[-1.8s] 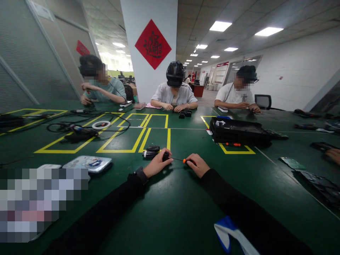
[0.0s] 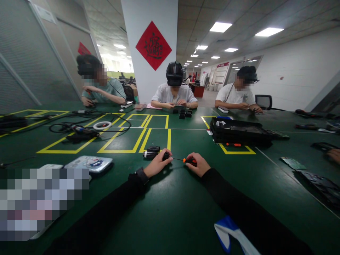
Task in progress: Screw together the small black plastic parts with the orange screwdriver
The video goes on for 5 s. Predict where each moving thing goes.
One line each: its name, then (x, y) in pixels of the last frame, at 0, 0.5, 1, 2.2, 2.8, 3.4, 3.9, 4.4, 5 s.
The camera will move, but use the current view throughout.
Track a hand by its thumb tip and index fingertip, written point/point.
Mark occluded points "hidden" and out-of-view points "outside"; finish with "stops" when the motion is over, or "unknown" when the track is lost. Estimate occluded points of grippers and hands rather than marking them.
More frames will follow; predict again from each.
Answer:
small black plastic part with white label: (166, 157) (165, 156) (166, 156) (166, 157) (166, 157) (165, 158) (161, 153) (183, 168) (235, 154)
left hand: (172, 159)/(172, 156) (172, 159)/(172, 156) (172, 159)/(172, 156) (173, 160)/(172, 156) (173, 162)/(172, 156) (172, 162)/(172, 156) (164, 151)/(162, 145) (184, 162)/(186, 159) (178, 163)/(178, 157)
right hand: (188, 164)/(188, 160) (189, 165)/(188, 161) (189, 163)/(187, 161) (189, 164)/(188, 161) (190, 164)/(189, 160) (192, 160)/(191, 157) (190, 163)/(191, 161) (178, 177)/(178, 159) (229, 155)/(232, 150)

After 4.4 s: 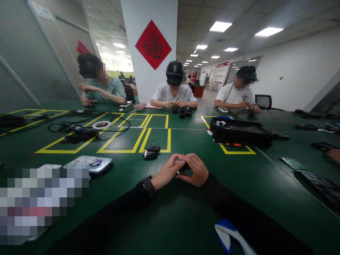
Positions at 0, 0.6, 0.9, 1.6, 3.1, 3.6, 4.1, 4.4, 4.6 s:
orange and black screwdriver: (190, 162) (192, 164) (192, 164) (192, 164) (182, 172) (184, 175) (184, 175) (184, 175) (187, 177)
small black plastic part with white label: (183, 168) (236, 154) (261, 155) hidden (264, 158) stops
left hand: (184, 161)/(186, 159) (178, 163)/(178, 156) (181, 162)/(179, 159) (180, 162)/(178, 159) (175, 155)/(175, 157) (186, 158)/(186, 155) (185, 160)/(185, 155) (190, 167)/(190, 158) (192, 175)/(193, 169)
right hand: (178, 177)/(178, 158) (229, 154)/(232, 150) (252, 156)/(258, 152) (257, 149)/(265, 142) (182, 170)/(180, 165) (187, 163)/(186, 160) (188, 162)/(186, 161) (204, 151)/(201, 150) (252, 148)/(252, 147)

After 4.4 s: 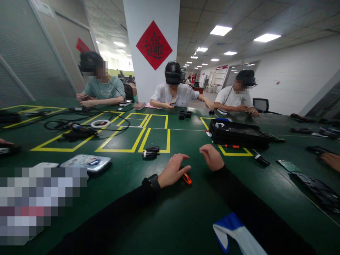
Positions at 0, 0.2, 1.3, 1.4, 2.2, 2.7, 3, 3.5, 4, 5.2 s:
orange and black screwdriver: (185, 176) (187, 178) (185, 177) (185, 177) (185, 177) (185, 177) (185, 177) (185, 177) (185, 177) (184, 166)
small black plastic part with white label: (150, 154) (150, 154) (150, 154) (150, 154) (150, 154) (150, 154) (150, 154) (150, 154) (150, 155) (163, 158)
left hand: (190, 167)/(190, 159) (191, 176)/(193, 170) (192, 176)/(193, 170) (192, 175)/(193, 170) (192, 175)/(193, 170) (192, 175)/(193, 170) (192, 175)/(193, 170) (192, 175)/(193, 170) (156, 157)/(155, 153) (167, 160)/(168, 154)
right hand: (204, 153)/(201, 152) (251, 150)/(250, 149) (267, 162)/(267, 160) (267, 162)/(267, 160) (265, 162)/(267, 160) (265, 160)/(267, 160) (265, 160)/(266, 159) (262, 162)/(267, 157) (235, 153)/(235, 146) (186, 170)/(183, 169)

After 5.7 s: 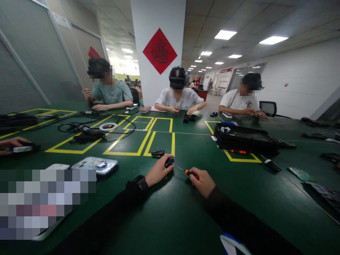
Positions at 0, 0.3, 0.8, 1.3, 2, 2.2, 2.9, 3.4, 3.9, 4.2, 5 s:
right hand: (192, 175)/(188, 175) (193, 174)/(189, 174) (194, 175)/(190, 173) (193, 171)/(190, 168) (194, 168)/(190, 169) (192, 172)/(192, 167) (192, 170)/(191, 166) (191, 172)/(191, 168) stops

